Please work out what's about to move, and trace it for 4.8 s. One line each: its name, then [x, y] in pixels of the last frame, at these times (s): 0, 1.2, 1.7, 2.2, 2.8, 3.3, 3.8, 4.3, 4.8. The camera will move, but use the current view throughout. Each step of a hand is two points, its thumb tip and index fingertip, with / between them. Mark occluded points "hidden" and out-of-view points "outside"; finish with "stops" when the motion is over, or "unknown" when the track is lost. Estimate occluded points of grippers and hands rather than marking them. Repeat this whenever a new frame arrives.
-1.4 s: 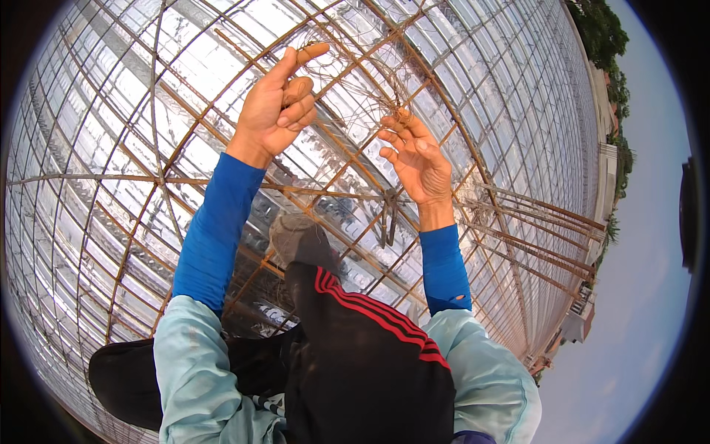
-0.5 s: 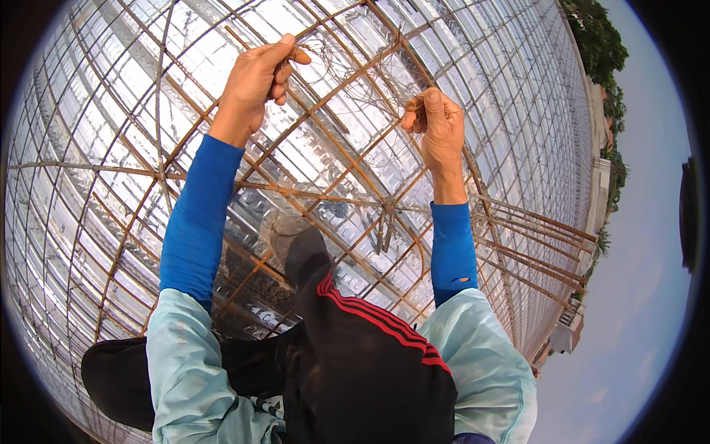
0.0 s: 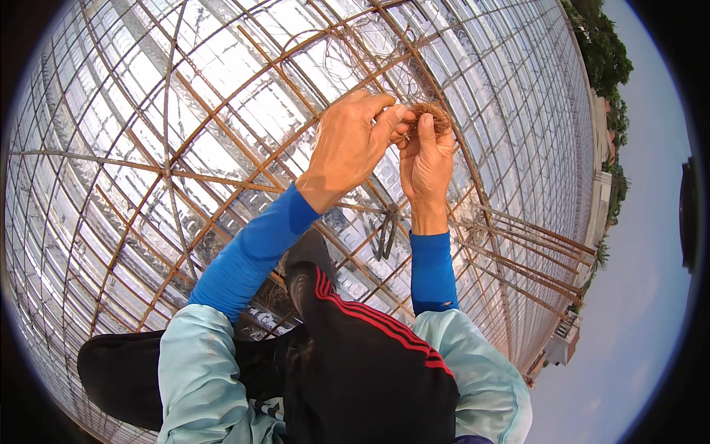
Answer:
tangled bundle of thin tie wire: [383, 69] [363, 82] [343, 38] [290, 21] hidden hidden hidden hidden hidden
length of thin tie wire: hidden hidden [417, 117] [373, 193] [450, 185] [440, 180] [443, 170] [421, 159] [414, 163]
left hand: [402, 114]/[394, 109] [415, 110]/[402, 111] [380, 87]/[378, 64] [324, 55]/[317, 38] [432, 181]/[440, 173] [448, 165]/[446, 170] [430, 137]/[431, 150] [396, 122]/[405, 135] [388, 111]/[395, 126]
right hand: [429, 116]/[420, 106] [401, 155]/[431, 116] [424, 133]/[404, 128] [360, 210]/[362, 208] [475, 197]/[473, 189] [447, 191]/[445, 185] [488, 187]/[479, 180] [452, 186]/[446, 182] [463, 197]/[448, 188]

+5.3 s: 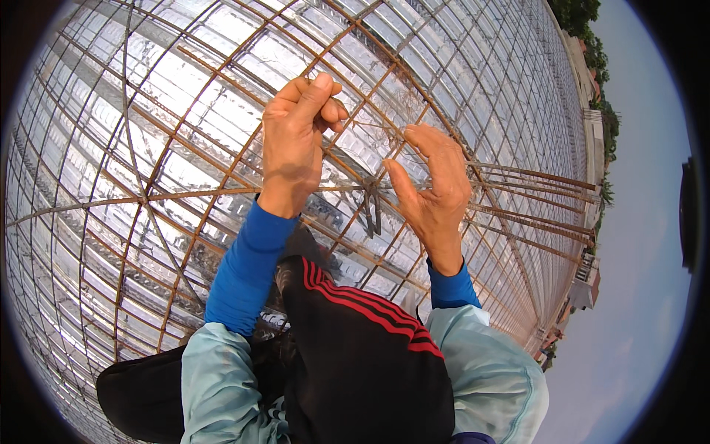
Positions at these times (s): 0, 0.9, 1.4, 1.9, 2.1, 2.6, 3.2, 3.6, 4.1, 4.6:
length of thin tie wire: [368, 124] [333, 133] [330, 144] [323, 137] [337, 143] [350, 146] [349, 147] [353, 141] [348, 152] [308, 170]
left hand: [320, 77]/[331, 89] [286, 56]/[298, 73] [286, 54]/[303, 64] [287, 58]/[316, 68] [302, 63]/[330, 76] [310, 73]/[339, 83] [301, 81]/[334, 97] [305, 78]/[326, 81] [310, 87]/[333, 92] [267, 90]/[273, 93]
right hand: [395, 156]/[410, 139] [379, 171]/[360, 152] [358, 163]/[324, 176] [348, 156]/[322, 163] [365, 166]/[341, 170] [370, 179]/[364, 167] [372, 190]/[369, 175] [382, 186]/[379, 173] [372, 195]/[370, 180] [336, 204]/[310, 205]

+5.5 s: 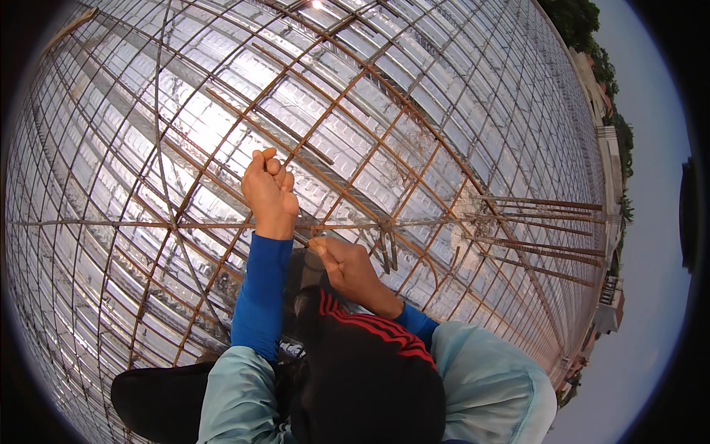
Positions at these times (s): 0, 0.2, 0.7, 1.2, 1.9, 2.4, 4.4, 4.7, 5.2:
length of thin tie wire: [302, 216] [310, 219] [316, 228] [334, 202] [328, 210] [318, 214] hidden hidden hidden
dark metal pincers: [387, 246] [387, 246] [387, 246] [387, 246] [387, 246] [387, 246] [387, 246] [385, 247] [379, 228]
left hand: [251, 150]/[270, 150] [262, 150]/[279, 152] [268, 141]/[284, 141] [292, 142]/[310, 138] [285, 149]/[297, 153] [271, 145]/[285, 158] unknown
right hand: [322, 248]/[314, 240] [329, 246]/[321, 240] [335, 248]/[324, 260] [358, 227]/[343, 238] [354, 234]/[348, 241] [345, 243]/[344, 242] [389, 267]/[405, 251] [378, 261]/[393, 248] [372, 258]/[383, 250]

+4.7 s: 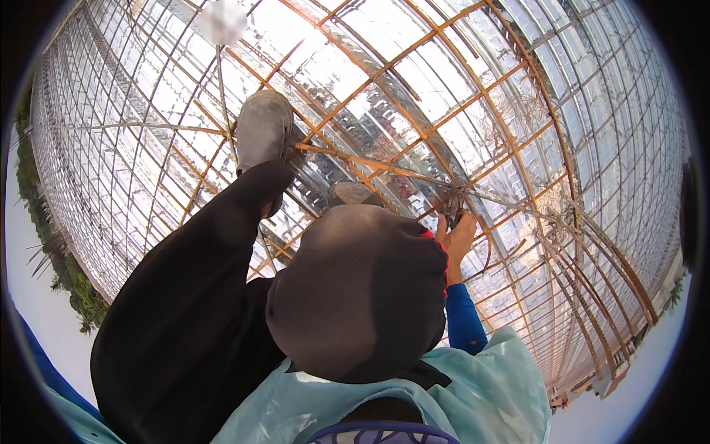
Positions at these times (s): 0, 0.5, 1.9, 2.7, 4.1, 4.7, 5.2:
length of thin tie wire: hidden hidden [267, 90] [295, 92] hidden [329, 126] [356, 103]
dark metal pincers: [453, 208] [444, 183] [453, 216] [457, 176] [420, 115] stops
right hand: [442, 217]/[461, 210] [433, 218]/[447, 214] [435, 245]/[450, 242] [462, 191]/[483, 197] [552, 16]/[553, 14] [351, 134]/[342, 127] [388, 131]/[378, 132]

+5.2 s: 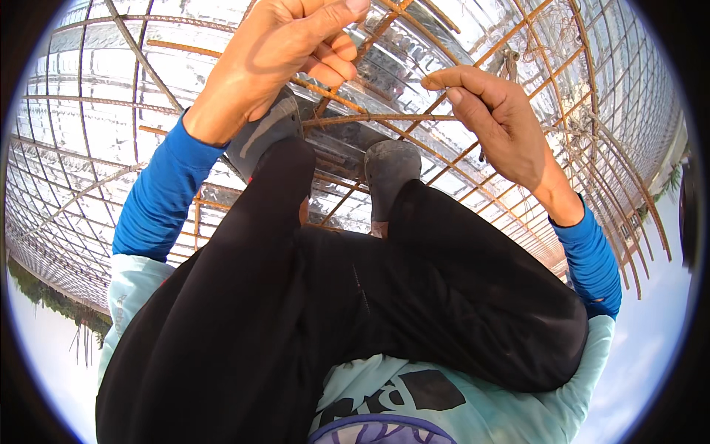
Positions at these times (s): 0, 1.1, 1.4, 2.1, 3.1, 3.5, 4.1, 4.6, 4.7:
length of thin tie wire: [399, 58] [364, 69] [365, 57] [360, 85] [345, 69] [341, 77] [341, 75] [353, 73] [354, 77]
left hand: [350, 8]/[353, 19] [329, 57]/[334, 54] [324, 53]/[330, 46] [300, 88]/[302, 75] [314, 84]/[304, 85] [304, 86]/[286, 83] [312, 78]/[299, 81] [330, 94]/[329, 87] [331, 92]/[333, 85]
right hand: [455, 96]/[433, 92] [406, 81]/[385, 78] [408, 74]/[385, 67] [422, 95]/[409, 90] [379, 72]/[365, 68] [379, 75]/[362, 72] [365, 76]/[363, 78] [375, 76]/[373, 83] [373, 82]/[367, 88]

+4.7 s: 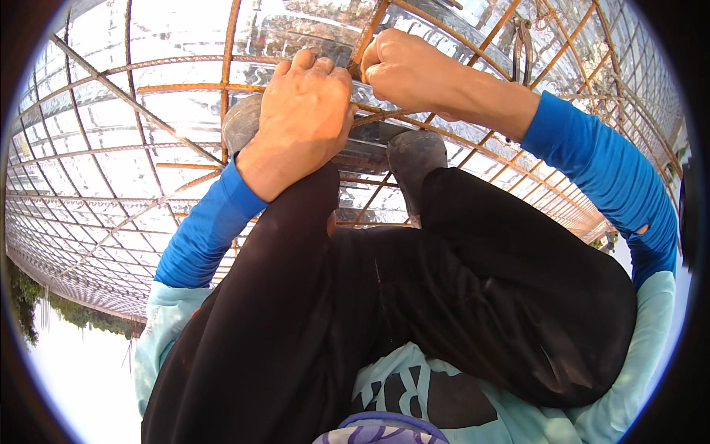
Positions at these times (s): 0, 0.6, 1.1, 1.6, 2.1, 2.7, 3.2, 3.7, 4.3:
length of thin tie wire: [357, 75] [369, 84] [366, 77] [351, 77] [360, 76] stops
left hand: [337, 96]/[337, 88] [328, 89]/[348, 81] [321, 91]/[344, 86] [334, 73]/[337, 72] [333, 80]/[330, 73] [309, 107]/[310, 99] [317, 104]/[306, 90] [317, 81]/[317, 75] [329, 86]/[335, 77]
right hand: [378, 77]/[374, 83] [379, 88]/[369, 96] [392, 80]/[381, 84] [375, 91]/[368, 97] [380, 74]/[388, 73] [384, 96]/[390, 95] [384, 86]/[383, 86] [387, 79]/[389, 83] [386, 79]/[386, 82]

